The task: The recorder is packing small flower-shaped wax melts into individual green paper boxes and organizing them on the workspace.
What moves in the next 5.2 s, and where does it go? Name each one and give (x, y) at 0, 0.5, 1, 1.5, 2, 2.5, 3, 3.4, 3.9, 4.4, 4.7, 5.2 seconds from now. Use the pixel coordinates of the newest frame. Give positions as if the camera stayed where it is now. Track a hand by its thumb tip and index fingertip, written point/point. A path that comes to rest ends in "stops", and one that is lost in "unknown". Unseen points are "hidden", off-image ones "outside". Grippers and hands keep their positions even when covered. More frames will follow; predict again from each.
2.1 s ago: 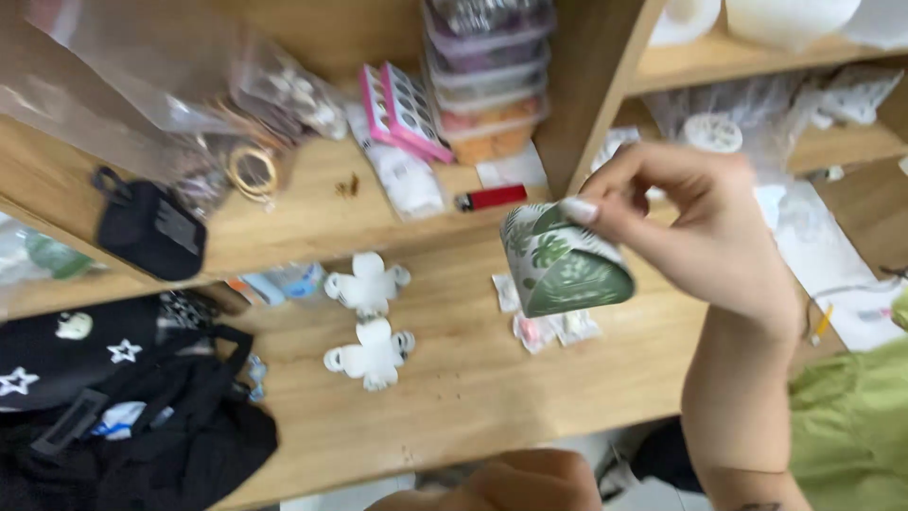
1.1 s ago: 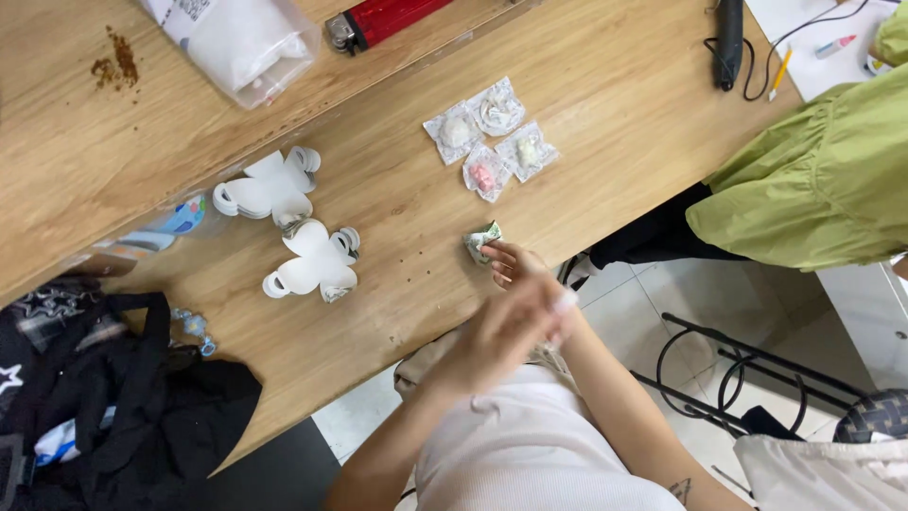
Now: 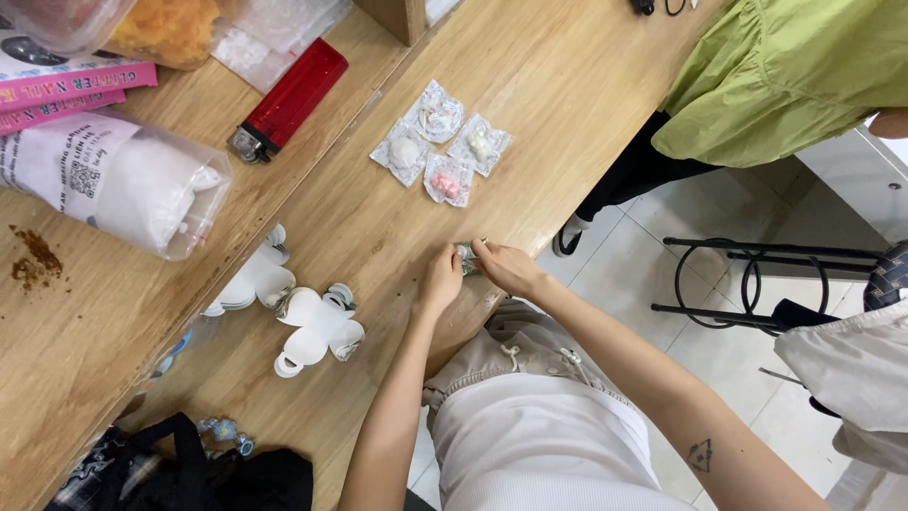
left hand: (457, 251)/(454, 254) (464, 259)/(460, 260) (473, 266)/(467, 267) (479, 267)/(473, 266) (506, 278)/(504, 275) (515, 287)/(509, 285) (475, 315)/(467, 311) (465, 267)/(458, 267) (455, 268)/(451, 276) (456, 270)/(459, 279) (462, 265)/(462, 272) (465, 267)/(463, 267)
right hand: (473, 265)/(481, 253) (487, 267)/(480, 259) (480, 292)/(485, 263) (498, 269)/(496, 273) (504, 291)/(512, 283) (497, 272)/(475, 255) (477, 262)/(481, 260) (481, 269)/(480, 260) (486, 273)/(483, 265) (486, 278)/(488, 262) (491, 267)/(492, 262) (488, 270)/(489, 261)

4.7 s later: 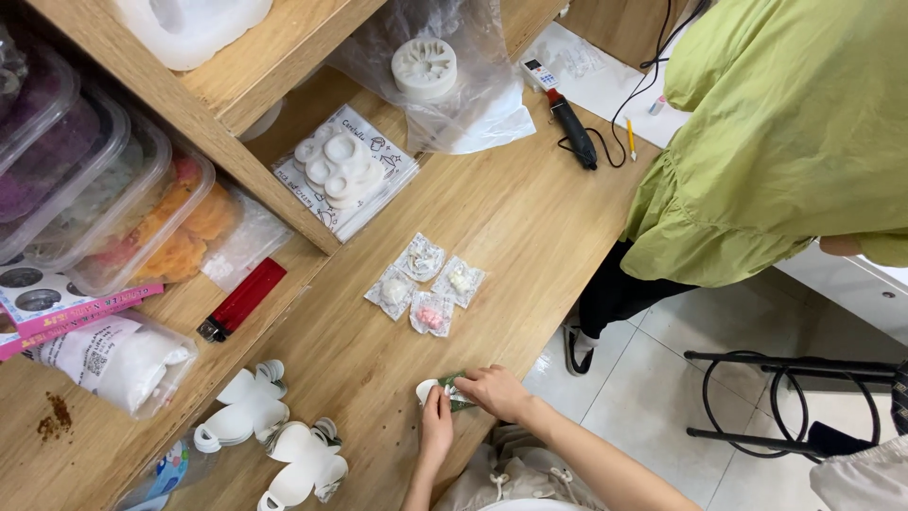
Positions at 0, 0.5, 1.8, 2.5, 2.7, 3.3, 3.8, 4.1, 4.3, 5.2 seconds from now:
green leaf-patterned paper box: (447, 392) (451, 392) (422, 401) (439, 396) (435, 386) (425, 385) (427, 401) (437, 407) stops
cream flower wax melt on printed paper: hidden hidden hidden (417, 408) (417, 408) (417, 408) (411, 397) (388, 417) (378, 413) (362, 417)
left hand: (444, 390)/(447, 397) (445, 394)/(445, 393) (423, 397)/(420, 393) (434, 430)/(417, 370) (438, 434)/(415, 370) (434, 409)/(409, 374) (435, 431)/(400, 373) (397, 396)/(385, 380) (378, 391)/(387, 386) (349, 401)/(370, 397)
right hand: (465, 396)/(467, 391) (463, 399)/(463, 390) (440, 409)/(436, 384) (478, 382)/(471, 366) (478, 372)/(466, 356) (451, 374)/(456, 365) (443, 371)/(444, 373) (423, 382)/(417, 382) (415, 378)/(412, 375) (415, 401)/(406, 374)

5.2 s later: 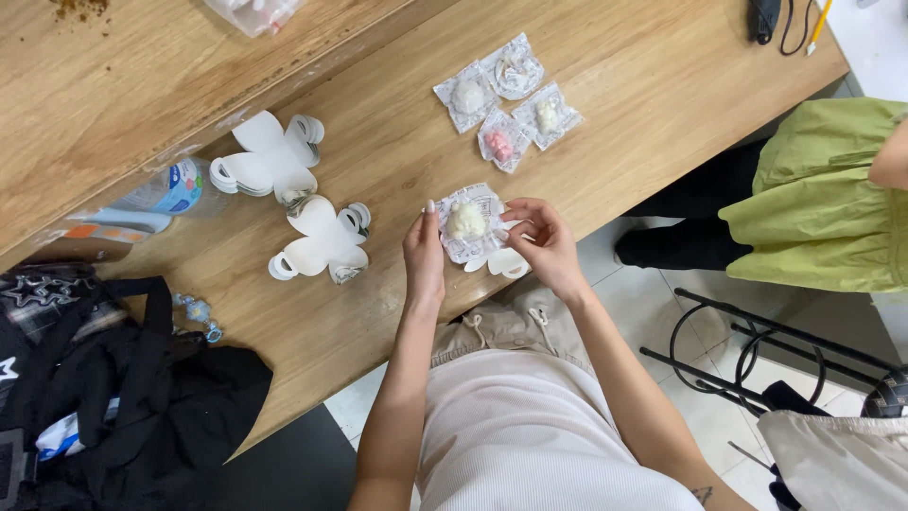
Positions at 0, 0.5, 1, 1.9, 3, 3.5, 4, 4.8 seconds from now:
cream flower wax melt on printed paper: (468, 221) (482, 212) (548, 188) (604, 73) (583, 92) (577, 82) (571, 72) (571, 72)
left hand: (429, 207)/(448, 214) (446, 206)/(456, 221) (482, 191)/(479, 198) (483, 171)/(480, 170) (482, 185)/(476, 186) (479, 204)/(471, 208) (478, 198)/(474, 205) (466, 216)/(458, 224)
right hand: (509, 235)/(508, 204) (495, 238)/(489, 241) (558, 206)/(550, 204) (605, 86)/(601, 91) (577, 103)/(600, 87) (585, 130)/(592, 128) (573, 156)/(571, 143) (602, 157)/(605, 153)

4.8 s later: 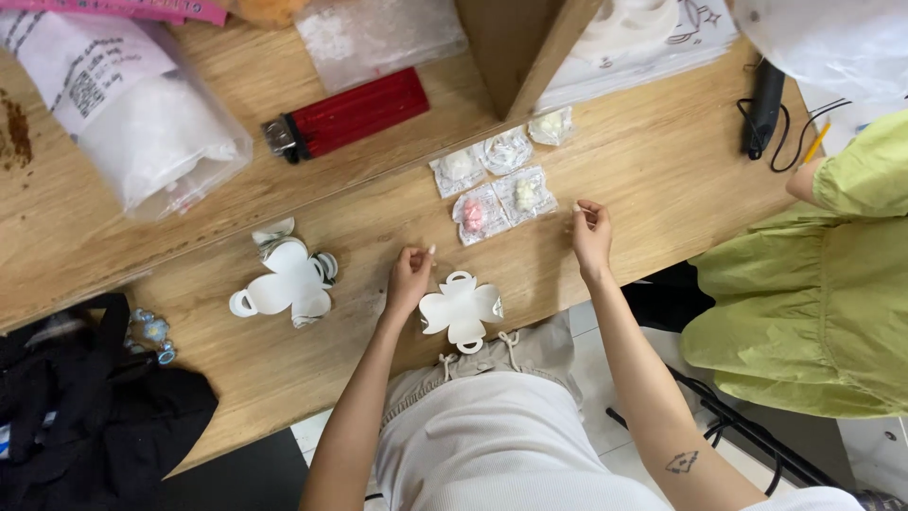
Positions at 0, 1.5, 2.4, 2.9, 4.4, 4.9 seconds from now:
green leaf-patterned paper box: (461, 309) (281, 310) (289, 295) (311, 290) (315, 282) (291, 279)
left hand: (432, 252)/(424, 258) (255, 317)/(247, 298) (303, 298)/(295, 286) (346, 303)/(314, 244) (344, 299)/(298, 250) (324, 277)/(290, 235)
right hand: (575, 208)/(579, 203) (291, 275)/(270, 238) (321, 294)/(306, 268) (325, 318)/(298, 304) (384, 299)/(353, 270) (341, 285)/(307, 263)

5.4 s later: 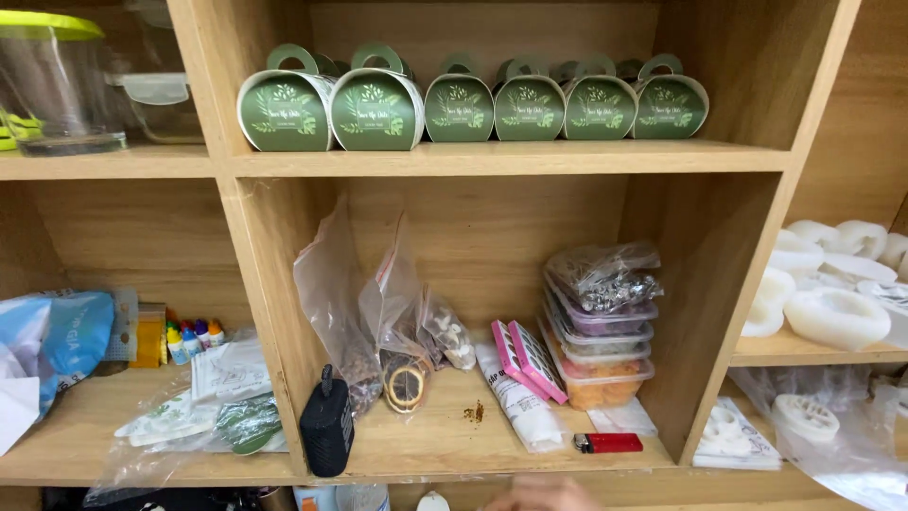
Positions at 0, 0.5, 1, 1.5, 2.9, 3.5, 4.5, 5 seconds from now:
green leaf-patterned paper box: (375, 108) (375, 108) (419, 87) outside outside outside outside outside
right hand: (504, 480)/(487, 459) (434, 53)/(427, 23) (426, 19)/(441, 43) (595, 493)/(599, 500) outside outside outside outside

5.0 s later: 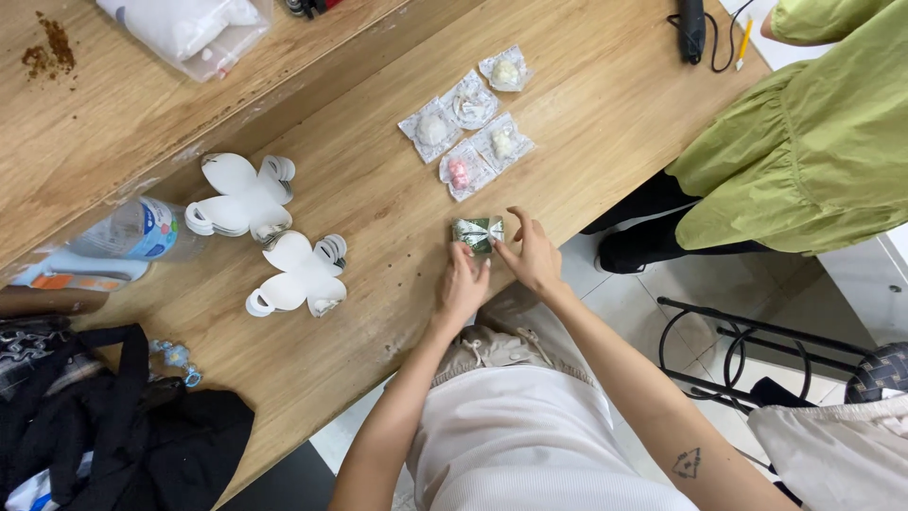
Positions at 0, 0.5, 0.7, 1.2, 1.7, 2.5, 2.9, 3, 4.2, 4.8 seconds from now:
left hand: (488, 263)/(469, 250) (490, 259)/(461, 216) (497, 262)/(471, 242) (519, 262)/(490, 239) (473, 253)/(460, 247) (466, 246)/(462, 248) (468, 241)/(464, 238) (470, 241)/(466, 239) (483, 234)/(476, 237) (463, 234)/(457, 236)
right hand: (494, 244)/(508, 211) (515, 255)/(520, 262) (520, 241)/(525, 237) (484, 237)/(472, 235) (488, 235)/(488, 230) (484, 244)/(488, 240) (486, 242)/(494, 239) (486, 241)/(496, 239) (494, 239)/(501, 227) (511, 238)/(504, 226)

